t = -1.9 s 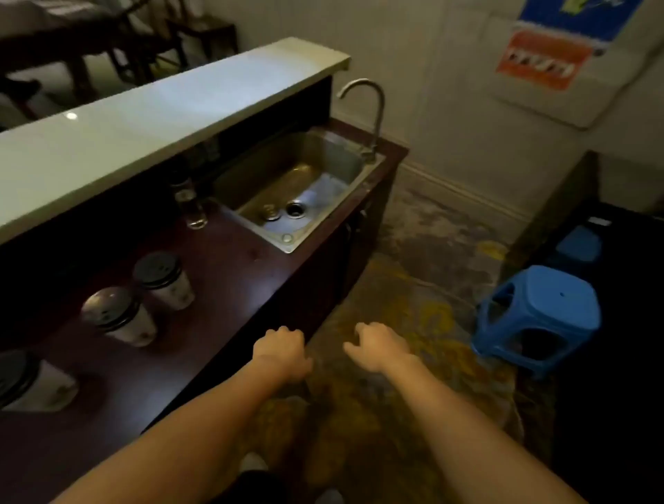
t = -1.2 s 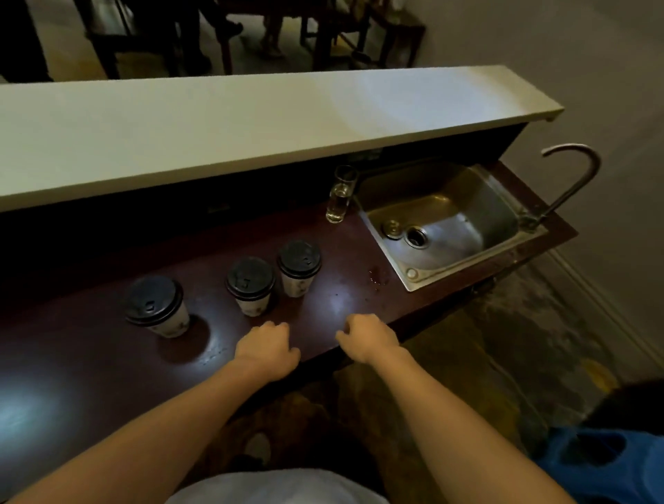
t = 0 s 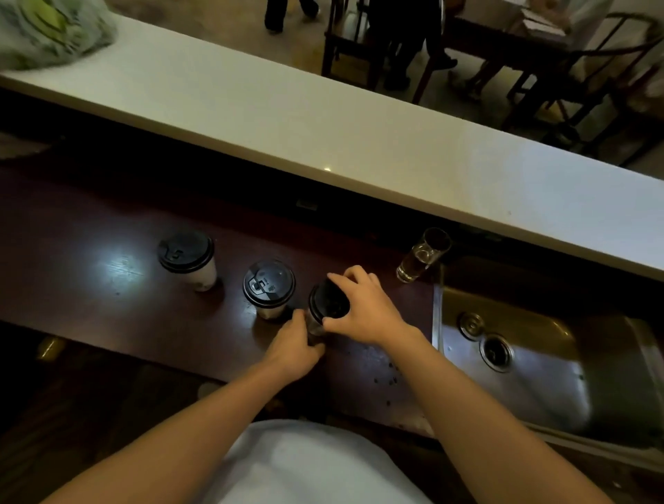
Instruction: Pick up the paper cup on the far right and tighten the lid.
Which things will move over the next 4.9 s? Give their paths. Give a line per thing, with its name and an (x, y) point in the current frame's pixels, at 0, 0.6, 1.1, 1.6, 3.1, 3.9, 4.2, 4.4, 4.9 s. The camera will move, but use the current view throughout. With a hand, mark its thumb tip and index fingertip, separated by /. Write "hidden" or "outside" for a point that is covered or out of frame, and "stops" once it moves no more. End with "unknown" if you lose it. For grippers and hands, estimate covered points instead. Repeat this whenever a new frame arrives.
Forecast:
white paper cup with black lid: (327, 306) (347, 324) (346, 313) (340, 310) (345, 319) stops
left hand: (323, 344)/(312, 322) (356, 348)/(339, 321) (361, 337)/(334, 309) (345, 334)/(327, 297) (323, 300)/(327, 284) (322, 295)/(325, 311) (323, 296)/(324, 313) (323, 298)/(323, 310) (320, 294)/(325, 304)
right hand: (324, 319)/(331, 270) (338, 318)/(349, 294) (342, 319)/(359, 280) (350, 327)/(357, 278) (376, 304)/(363, 309) (369, 308)/(357, 307) (369, 307)/(356, 308) (372, 306)/(357, 311) (374, 309)/(361, 299)

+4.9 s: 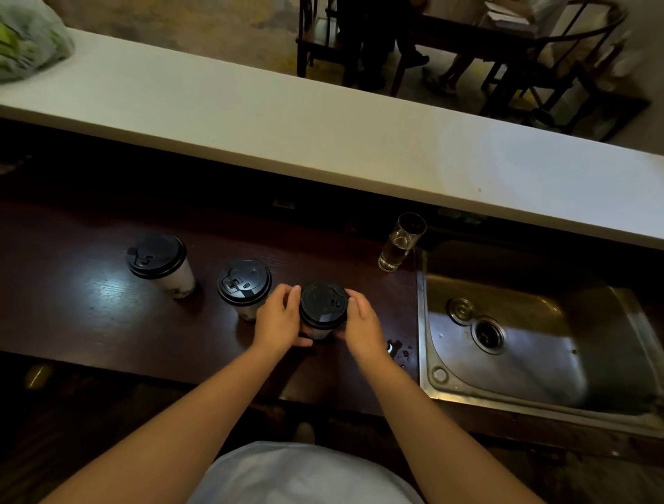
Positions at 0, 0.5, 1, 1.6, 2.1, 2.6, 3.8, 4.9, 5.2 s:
white paper cup with black lid: (323, 311) (319, 316) (325, 315) (348, 299) (385, 260) (382, 270) (385, 267) (366, 289) (369, 247)
left hand: (297, 287)/(303, 297) (313, 332)/(314, 301) (314, 334)/(324, 305) (305, 366)/(288, 327) (306, 374)/(291, 326) (307, 377)/(293, 327) (308, 377)/(293, 326) (342, 346)/(318, 306) (359, 290)/(352, 244)
right hand: (353, 297)/(339, 289) (331, 335)/(338, 305) (321, 349)/(331, 302) (346, 332)/(358, 285) (382, 287)/(364, 242) (385, 294)/(369, 261) (378, 287)/(375, 246) (351, 318)/(364, 279) (354, 280)/(369, 243)

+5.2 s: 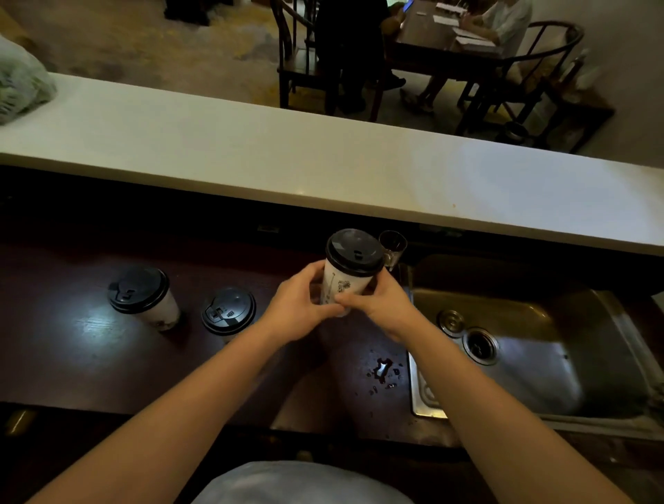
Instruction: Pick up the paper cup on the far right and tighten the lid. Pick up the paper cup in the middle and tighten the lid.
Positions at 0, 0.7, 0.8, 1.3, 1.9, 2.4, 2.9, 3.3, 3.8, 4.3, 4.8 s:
white paper cup with black lid: (349, 268) (344, 159) (346, 149) (341, 148) stops
white paper cup with black lid: (229, 314) (229, 314) (229, 314) (229, 314) (229, 314) (229, 314) (229, 314) (229, 314) (229, 314) (222, 309) (242, 305)
left hand: (342, 312)/(333, 266) (336, 189)/(334, 157) (336, 181)/(331, 146) (328, 180)/(326, 145) (319, 182)/(326, 159) (310, 185)/(300, 155) (312, 243)/(314, 223) (271, 368)/(277, 356) (217, 362)/(207, 344) (234, 337)/(238, 309) (245, 342)/(248, 305)
right hand: (337, 301)/(349, 264) (350, 187)/(348, 169) (350, 178)/(351, 160) (350, 176)/(354, 155) (348, 180)/(353, 159) (353, 183)/(366, 169) (332, 233)/(329, 226) (302, 320)/(297, 315) (259, 303)/(263, 286) (208, 324)/(236, 274) (238, 305)/(259, 286)

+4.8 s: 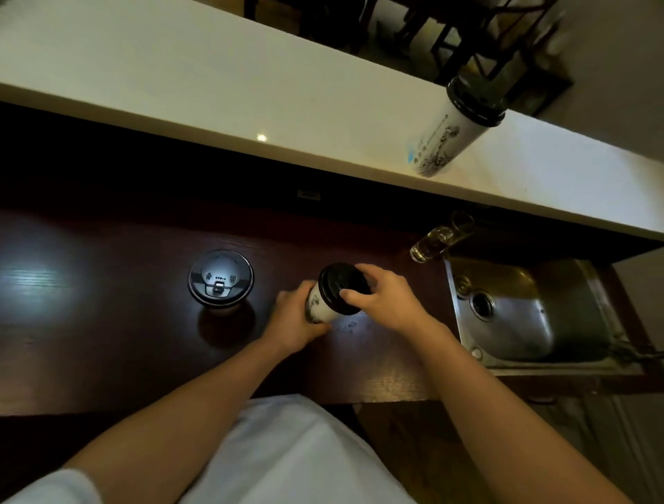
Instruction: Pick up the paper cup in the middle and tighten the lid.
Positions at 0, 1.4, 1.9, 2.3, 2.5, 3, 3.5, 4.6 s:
white paper cup with black lid: (335, 293) (324, 312) (326, 312) (329, 313) (325, 310) (329, 309) (334, 308) (334, 317)
left hand: (332, 328)/(322, 288) (333, 332)/(318, 310) (332, 332)/(316, 305) (332, 341)/(318, 314) (312, 337)/(312, 307) (300, 285)/(309, 291) (310, 284)/(313, 296) (309, 285)/(311, 295)
right hand: (342, 295)/(350, 272) (339, 335)/(313, 288) (349, 334)/(306, 304) (342, 342)/(325, 272) (350, 319)/(363, 287) (352, 307)/(340, 302) (359, 297)/(342, 296) (358, 306)/(347, 297)

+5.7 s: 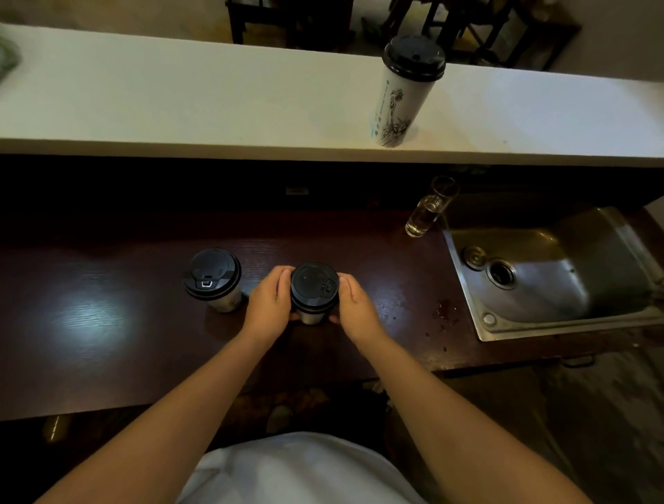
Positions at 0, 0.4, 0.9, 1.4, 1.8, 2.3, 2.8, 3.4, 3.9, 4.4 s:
white paper cup with black lid: (313, 293) (307, 303) (316, 324) (365, 275) (383, 229) (367, 239) (375, 235) (362, 217) (341, 261) (338, 252)
left hand: (287, 271)/(299, 275) (287, 270)/(301, 278) (292, 270)/(304, 290) (304, 350)/(283, 314) (307, 351)/(286, 308) (309, 354)/(285, 308) (309, 353)/(286, 308) (308, 353)/(286, 307) (306, 352)/(285, 307) (339, 297)/(318, 250)
right hand: (341, 277)/(325, 276) (334, 299)/(317, 273) (316, 344)/(315, 294) (372, 305)/(359, 251) (382, 259)/(350, 213) (351, 258)/(341, 235) (364, 257)/(348, 228) (345, 239)/(370, 186) (333, 271)/(349, 243) (329, 271)/(346, 235)

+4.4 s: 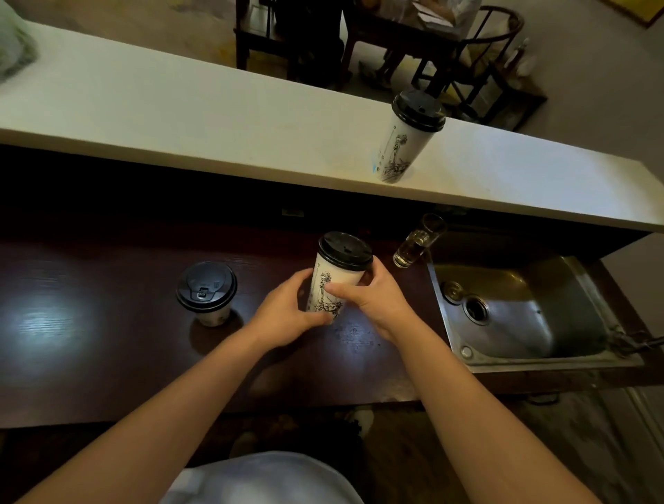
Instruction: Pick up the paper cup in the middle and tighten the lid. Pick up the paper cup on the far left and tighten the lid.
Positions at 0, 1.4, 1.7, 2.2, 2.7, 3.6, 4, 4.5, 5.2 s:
white paper cup with black lid: (337, 275) (329, 119) (317, 117) stops
left hand: (332, 319)/(314, 272) (325, 156)/(317, 119) (312, 155)/(304, 123) (308, 159)/(304, 127) (299, 174)/(270, 131) (274, 351)/(271, 344) (238, 413)/(233, 409) (231, 439)/(228, 435) (202, 335)/(177, 291)
right hand: (326, 292)/(344, 259) (333, 152)/(332, 129) (324, 152)/(324, 127) (322, 166)/(320, 139) (330, 180)/(338, 172) (321, 326)/(310, 320) (297, 371)/(286, 364) (290, 396)/(279, 393) (197, 279)/(224, 246)

